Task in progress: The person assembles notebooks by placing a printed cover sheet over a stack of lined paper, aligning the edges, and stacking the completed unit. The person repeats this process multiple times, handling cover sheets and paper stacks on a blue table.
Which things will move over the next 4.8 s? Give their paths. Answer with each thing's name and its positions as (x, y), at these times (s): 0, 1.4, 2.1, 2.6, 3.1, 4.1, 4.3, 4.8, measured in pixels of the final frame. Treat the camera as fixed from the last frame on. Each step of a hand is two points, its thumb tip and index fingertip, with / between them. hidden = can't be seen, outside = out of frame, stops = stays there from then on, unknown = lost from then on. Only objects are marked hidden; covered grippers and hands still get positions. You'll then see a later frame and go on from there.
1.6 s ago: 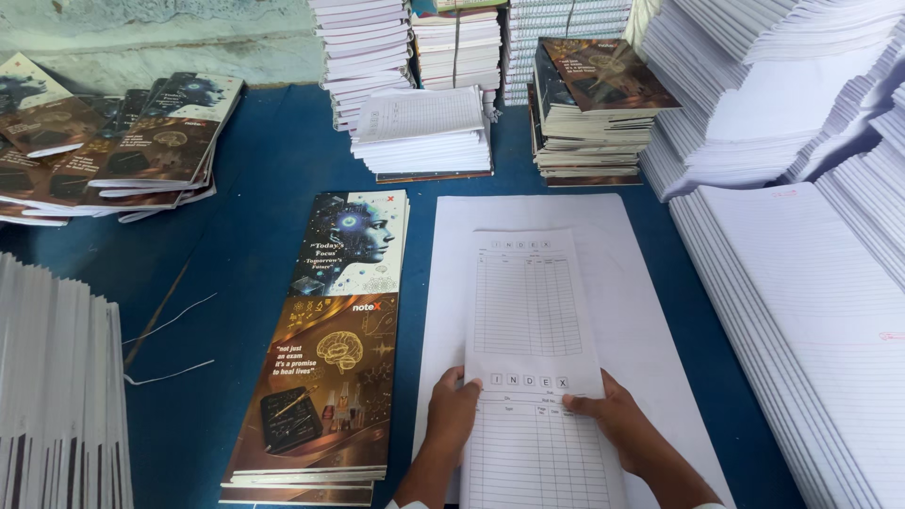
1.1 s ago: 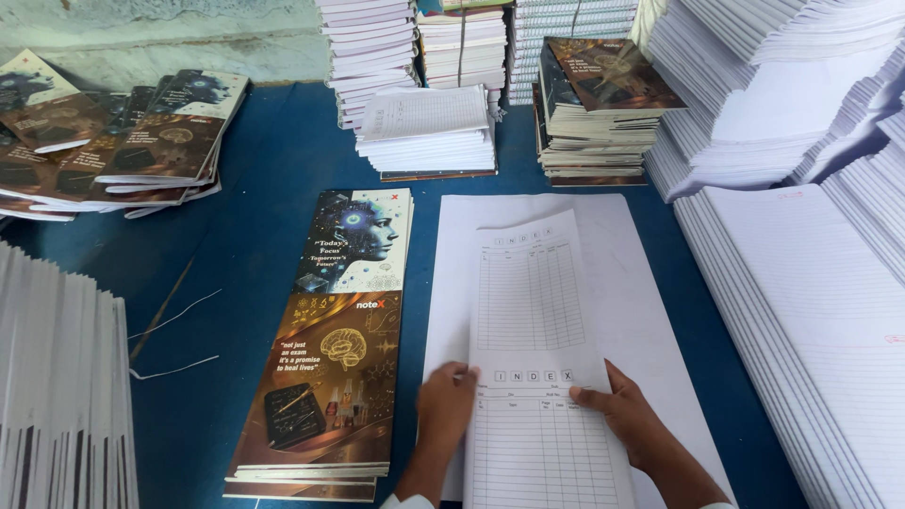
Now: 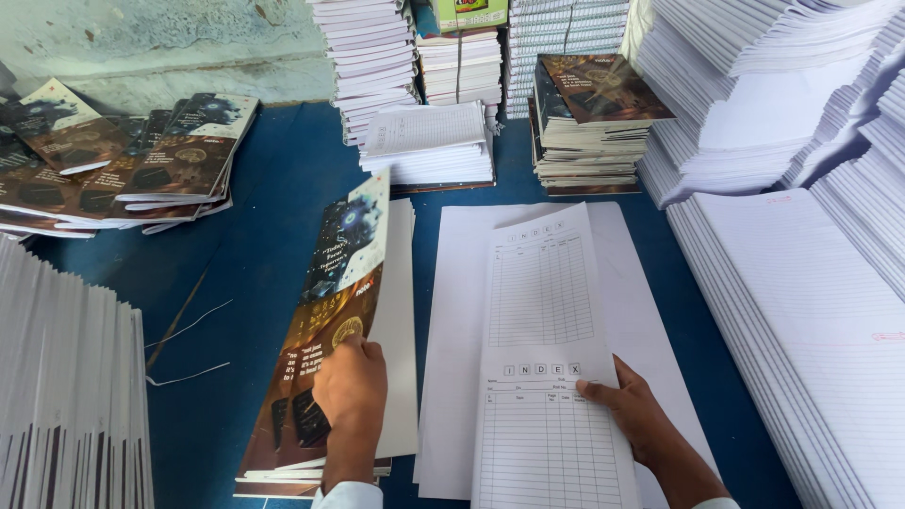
paper bundle with index page: (549, 368) (629, 358) (610, 327) (617, 320) (619, 320) hidden hidden hidden
printed noteX cover sheet: (337, 314) (554, 350) (525, 343) (526, 339) stops
left hand: (367, 345)/(364, 351) (603, 450)/(582, 457) (444, 333)/(464, 344) (432, 323)/(456, 323) (432, 321)/(457, 323) (439, 320)/(466, 322) (446, 322)/(468, 325) (475, 334)/(477, 323)
right hand: (577, 384)/(591, 362) (609, 373)/(607, 354) (590, 373)/(584, 336) (599, 371)/(593, 334) (601, 379)/(585, 338) (599, 372)/(581, 351) (595, 383)/(582, 352) (610, 364)/(584, 363)

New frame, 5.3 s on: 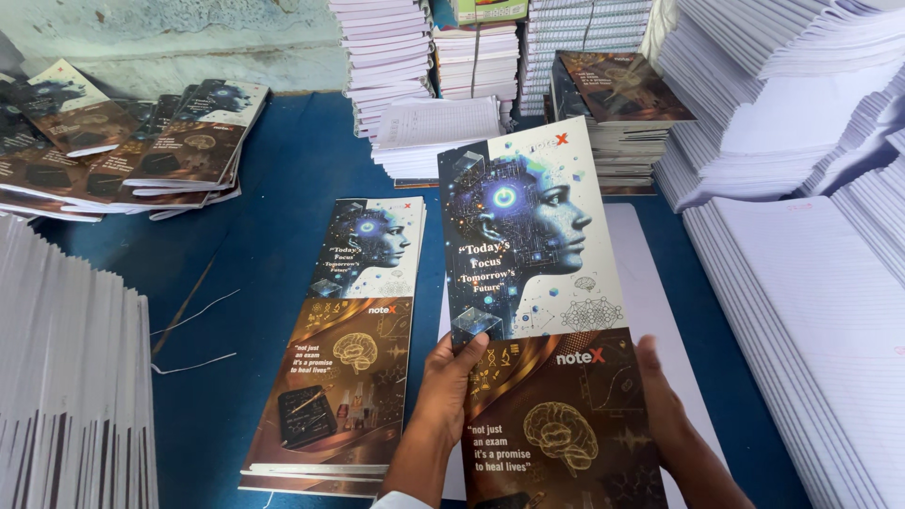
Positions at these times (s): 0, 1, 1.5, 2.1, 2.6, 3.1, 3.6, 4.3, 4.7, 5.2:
printed noteX cover sheet: (543, 341) (572, 328) (515, 262) (141, 220) outside outside outside outside outside outside
left hand: (488, 336)/(489, 328) (506, 355)/(504, 321) (420, 279)/(423, 223) outside unknown
right hand: (649, 341)/(611, 344) (631, 346)/(634, 309) (603, 320)/(581, 290) (286, 450)/(318, 362) outside outside outside outside outside outside/(98, 347)

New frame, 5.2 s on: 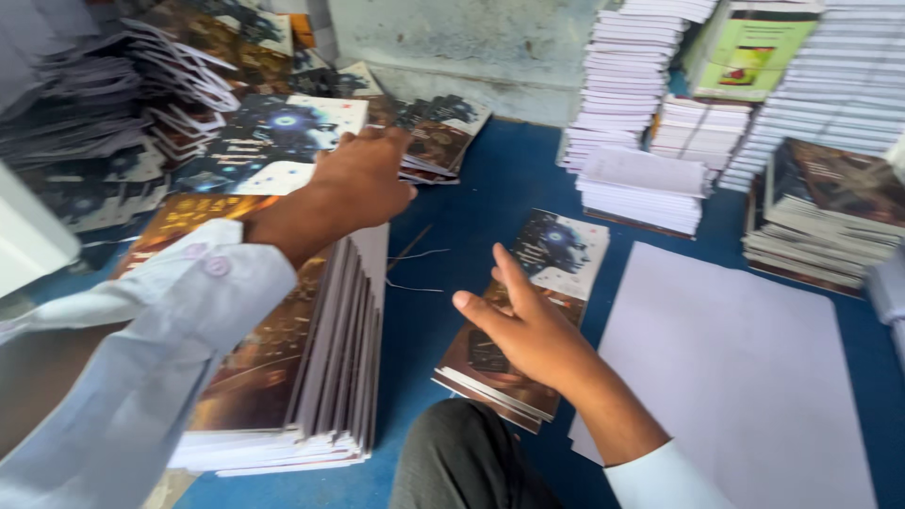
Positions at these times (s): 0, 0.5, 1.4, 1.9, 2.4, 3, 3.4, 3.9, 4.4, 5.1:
large white index sheet: (728, 375) (728, 375) (728, 375) (746, 408) (754, 407) (754, 403) (758, 405) (768, 408) (761, 405) (755, 411)
left hand: (407, 195)/(401, 134) (643, 265)/(637, 212) (633, 397)/(622, 386) (626, 408)/(618, 410) (658, 427)/(647, 433) (638, 407)/(623, 407) (657, 411)/(648, 418) (697, 424)/(678, 428) (676, 405)/(656, 427) (663, 395)/(646, 394)
right hand: (462, 298)/(501, 250) (666, 352)/(698, 315) (722, 472)/(752, 446) (712, 483)/(734, 455) outside/(722, 463) (718, 506)/(722, 469) (702, 508)/(719, 475) (691, 503)/(708, 454) (746, 489)/(743, 456) (699, 493)/outside

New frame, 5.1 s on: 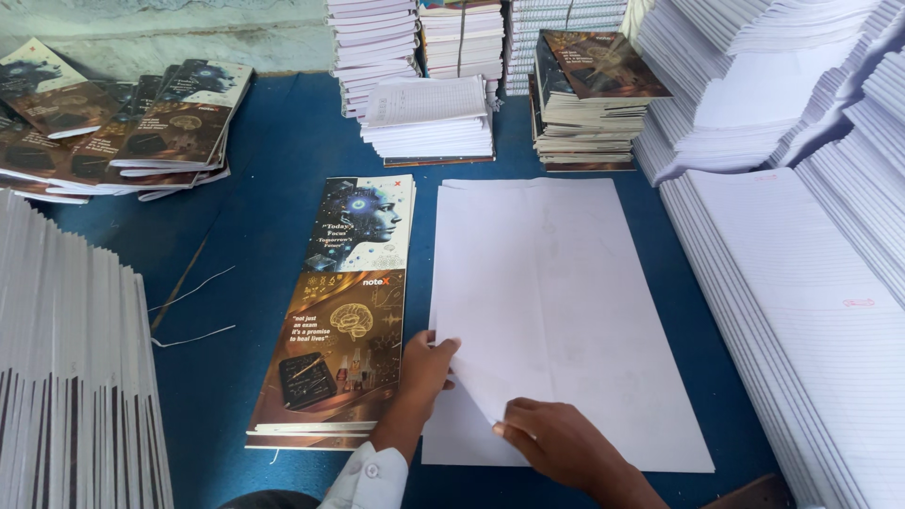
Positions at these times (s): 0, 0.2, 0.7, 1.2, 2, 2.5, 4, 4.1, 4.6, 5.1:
large white index sheet: (549, 308) (544, 308) (532, 312) (536, 311) (520, 309) (524, 311) (510, 322) (497, 319) (467, 305) (468, 305)
folded bundle of lined paper: (813, 300) (813, 300) (813, 300) (814, 302) (811, 308) (805, 315) (620, 318) (591, 316) (547, 309) (546, 311)
left hand: (458, 337)/(449, 338) (442, 336)/(431, 316) (427, 329)/(417, 322) (437, 321)/(421, 325) (417, 315)/(407, 322) (424, 321)/(410, 315) (425, 301)/(417, 297) (426, 303)/(420, 301) (431, 300)/(427, 302) (437, 300)/(434, 304)
right hand: (497, 430)/(509, 440) (508, 418)/(507, 374) (661, 318)/(681, 297) (776, 357)/(802, 335) (763, 365)/(785, 352) (821, 360)/outside (667, 301)/(668, 293) (635, 306)/(643, 296) (587, 315)/(595, 302) (584, 317)/(594, 304)

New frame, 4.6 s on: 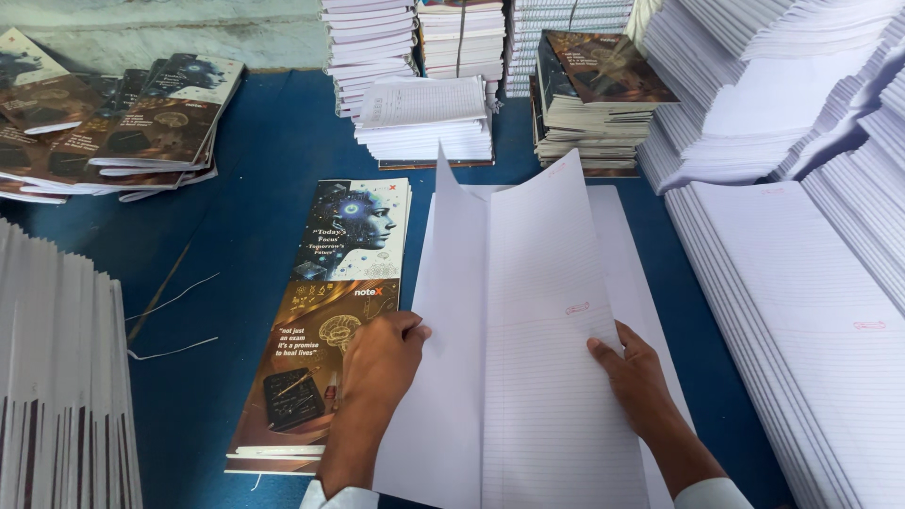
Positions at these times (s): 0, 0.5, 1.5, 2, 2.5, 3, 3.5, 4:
large white index sheet: (464, 339) (465, 339) (520, 317) (526, 330) (537, 340) (531, 333) (531, 308) (516, 319)
folded bundle of lined paper: (552, 342) (549, 343) (582, 332) (588, 335) (597, 340) (598, 332) (623, 308) hidden
left hand: (426, 329)/(421, 329) (432, 329)/(428, 331) (553, 371)/(539, 330) (565, 383)/(559, 346) (478, 354)/(469, 340) (466, 341)/(473, 339) (450, 301)/(444, 296) (433, 286)/(450, 289)
right hand: (593, 343)/(600, 328) (589, 345)/(599, 329) (581, 355)/(586, 352) (573, 358)/(576, 358) (571, 363)/(573, 356) (566, 356)/(567, 348) (583, 345)/(576, 339) (573, 348)/(558, 345)

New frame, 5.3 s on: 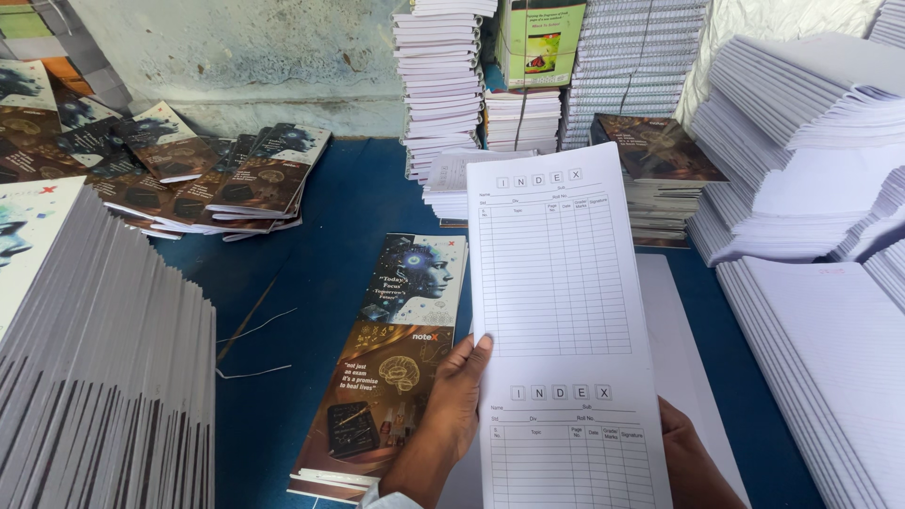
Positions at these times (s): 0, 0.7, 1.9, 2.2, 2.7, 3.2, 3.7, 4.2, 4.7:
large white index sheet: (564, 375) (557, 380) (572, 374) (571, 374) (577, 390) (585, 400) (584, 402) (586, 402) (593, 401)
printed noteX cover sheet: (397, 345) (397, 345) (397, 345) (397, 345) (397, 345) (397, 345) (396, 349) (394, 338) (428, 342)
left hand: (488, 337)/(504, 337) (495, 342)/(504, 344) (512, 341)/(525, 343) (503, 334)/(518, 336) (485, 336)/(493, 344) (456, 417)/(403, 369) (447, 432)/(403, 381) (421, 386)/(417, 392) (450, 380)/(452, 380)
right hand: (620, 414)/(608, 400) (612, 419)/(599, 401) (627, 367)/(618, 352) (620, 374)/(619, 361) (615, 405)/(618, 397) (619, 413)/(625, 404) (620, 414)/(625, 405) (619, 413)/(628, 404) (626, 410)/(631, 404)

